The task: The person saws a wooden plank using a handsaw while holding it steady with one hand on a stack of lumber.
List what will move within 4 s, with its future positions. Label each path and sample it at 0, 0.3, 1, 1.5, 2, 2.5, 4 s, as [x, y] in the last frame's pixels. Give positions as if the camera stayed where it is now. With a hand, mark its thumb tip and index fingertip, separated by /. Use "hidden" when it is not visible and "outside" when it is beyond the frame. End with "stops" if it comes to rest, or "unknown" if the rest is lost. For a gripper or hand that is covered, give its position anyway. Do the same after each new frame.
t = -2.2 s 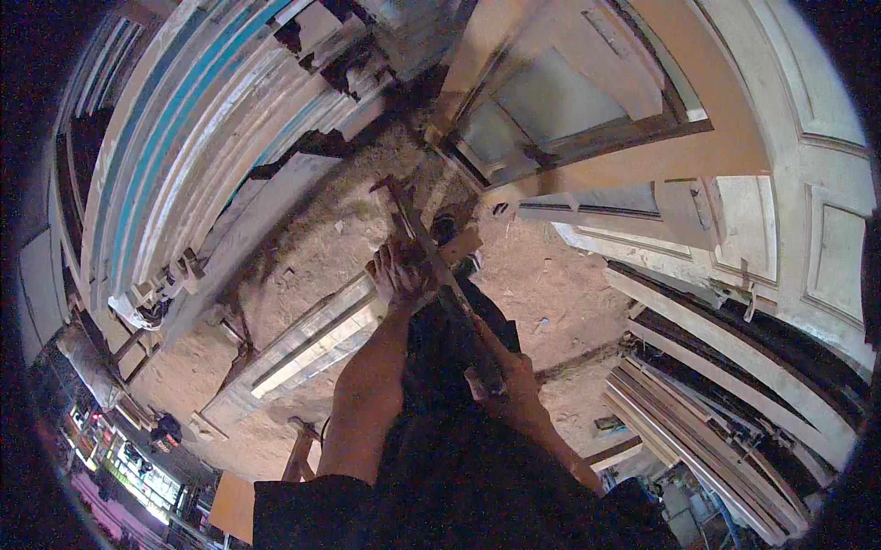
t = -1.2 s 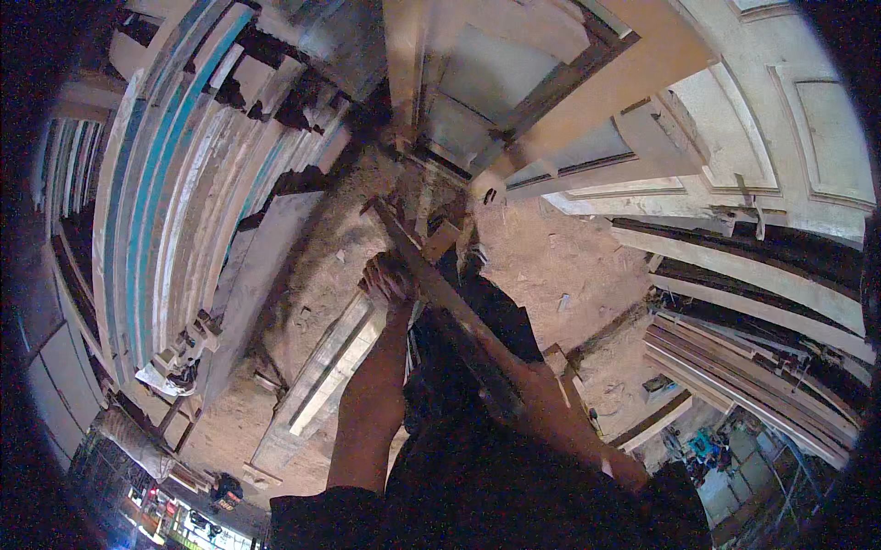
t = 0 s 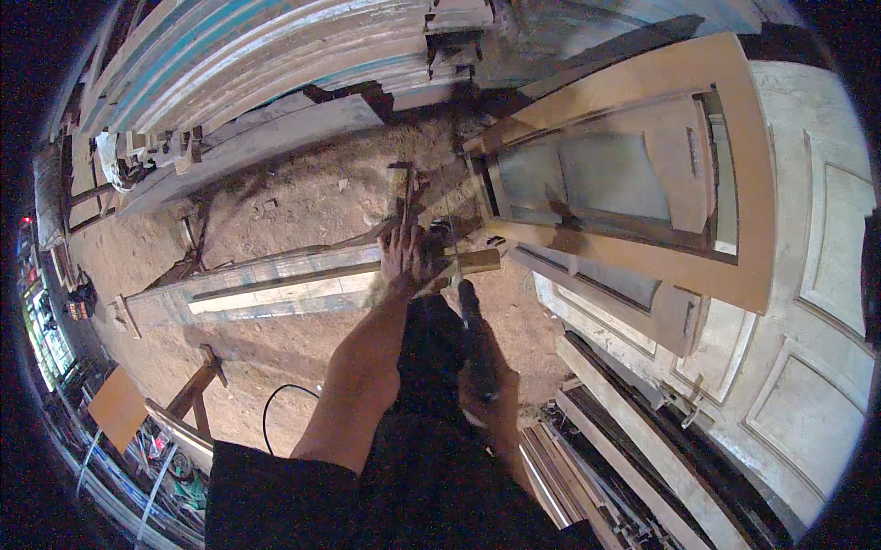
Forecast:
handsaw with dark handle: [467, 296] [470, 283] [461, 273] [459, 267] [465, 309] [472, 349] [462, 305]
right hand: [470, 375]/[487, 334] [475, 366]/[487, 326] [460, 351]/[480, 314] [455, 344]/[479, 306] [457, 360]/[479, 320] [463, 406]/[487, 364] [472, 380]/[491, 343]

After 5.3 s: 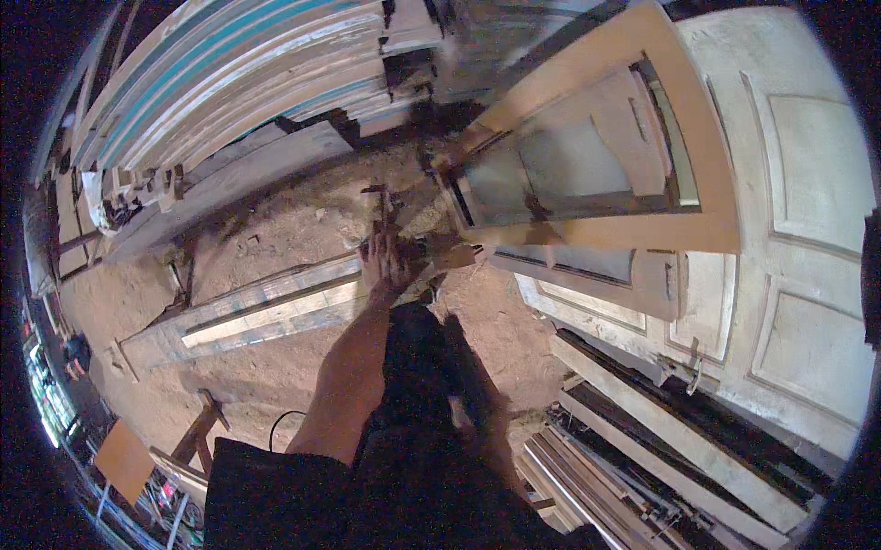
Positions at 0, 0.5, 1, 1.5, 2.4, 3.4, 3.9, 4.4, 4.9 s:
handsaw with dark handle: [453, 324] [447, 281] [442, 276] [454, 281] [437, 279] hidden hidden hidden hidden
left hand: [409, 258]/[395, 231] [404, 258]/[389, 229] [409, 257]/[398, 229] [408, 255]/[394, 239] [399, 253]/[391, 240] [418, 257]/[396, 228] [415, 267]/[404, 231] [417, 271]/[417, 244] [409, 270]/[409, 245]
right hand: [457, 386]/[473, 345] [452, 368]/[468, 325] [449, 361]/[466, 316] [443, 370]/[470, 320] [441, 357]/[462, 308] unknown

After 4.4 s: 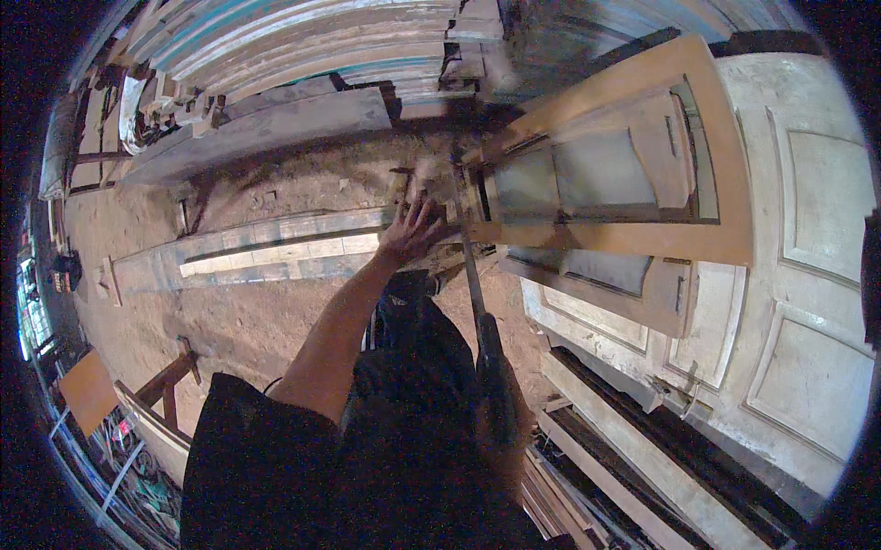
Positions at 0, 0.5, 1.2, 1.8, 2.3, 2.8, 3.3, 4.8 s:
handsaw with dark handle: hidden hidden [476, 270] [483, 295] [470, 251] [476, 296] [482, 287] [474, 259]
left hand: [437, 244]/[444, 217] [429, 242]/[435, 217] [438, 240]/[438, 207] [441, 244]/[442, 209] [432, 238]/[435, 209] [427, 233]/[428, 202] [432, 241]/[432, 208] [442, 240]/[443, 209]

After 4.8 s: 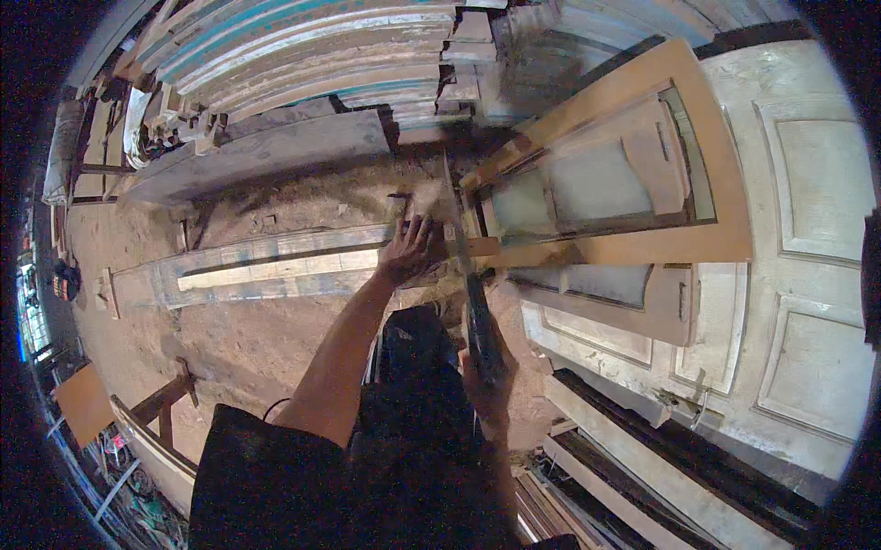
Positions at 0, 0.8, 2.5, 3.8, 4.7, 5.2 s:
left hand: [436, 259]/[436, 227] [435, 262]/[439, 230] [411, 252]/[421, 226] [422, 245]/[432, 223] [434, 251]/[438, 223] [429, 258]/[434, 224]
right hand: [471, 355]/[488, 323] [463, 347]/[486, 318] [453, 370]/[478, 332] [461, 351]/[478, 323] [478, 364]/[494, 325] [464, 377]/[488, 328]

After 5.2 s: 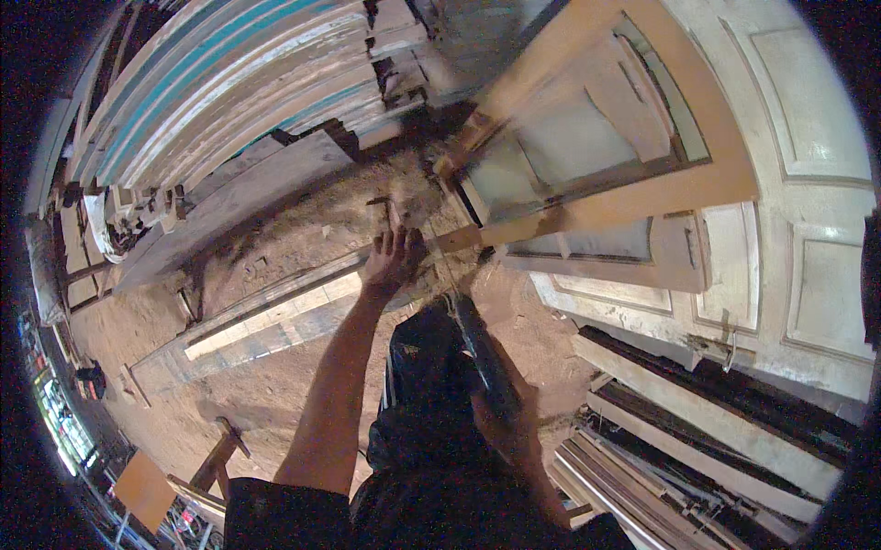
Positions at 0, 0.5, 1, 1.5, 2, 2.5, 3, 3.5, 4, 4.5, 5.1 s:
handsaw with dark handle: [460, 300] [448, 278] [470, 318] [464, 291] [456, 306] [474, 274] [468, 310] [462, 279] [459, 308] [445, 257] [458, 297]
left hand: [419, 265]/[414, 231] [415, 267]/[406, 230] [406, 260]/[407, 231] [401, 259]/[401, 228] [370, 248]/[372, 221] [405, 265]/[402, 230] [383, 255]/[379, 225] [404, 257]/[407, 227] [406, 262]/[405, 234] [420, 259]/[416, 226] [417, 254]/[409, 220]
right hand: [479, 393]/[491, 339] [466, 374]/[478, 320] [473, 419]/[503, 356] [458, 372]/[488, 317] [443, 401]/[475, 327] [452, 346]/[493, 294] [444, 399]/[478, 340] [458, 355]/[488, 308] [472, 384]/[487, 348] [459, 327]/[470, 297] [485, 380]/[490, 350]

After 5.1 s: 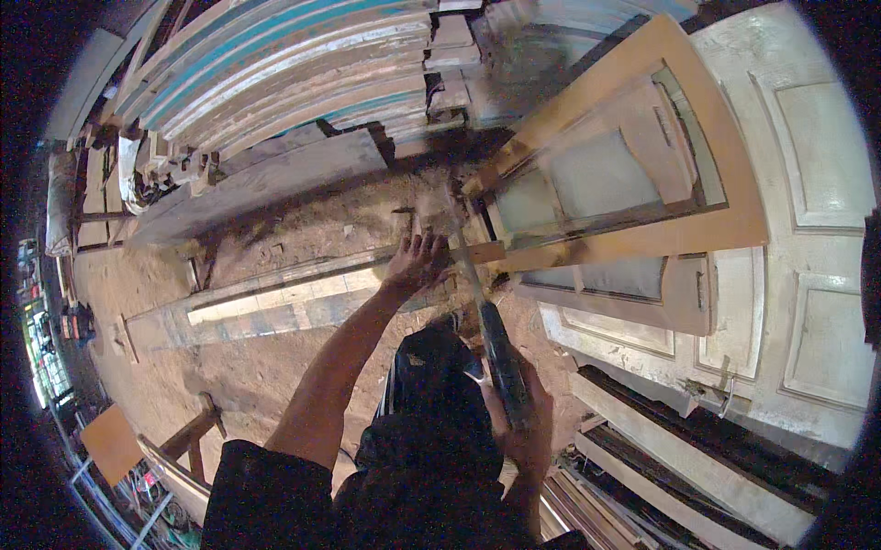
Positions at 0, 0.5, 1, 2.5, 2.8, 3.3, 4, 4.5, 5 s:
handsaw with dark handle: [483, 301] [498, 330] [491, 329] [495, 311] [492, 308] [485, 289] [490, 322] [500, 299] [501, 323]
left hand: [442, 263]/[441, 229] [443, 270]/[447, 238] [436, 271]/[441, 243] [451, 269]/[452, 236] [447, 266]/[450, 234] [436, 262]/[440, 237] [414, 261]/[422, 230] stops
right hand: [495, 385]/[505, 357] [502, 410]/[517, 372] [501, 419]/[513, 375] [500, 397]/[518, 352] [497, 391]/[513, 348] [486, 378]/[505, 337] [454, 413]/[494, 357] [465, 378]/[495, 340] [460, 413]/[503, 353]

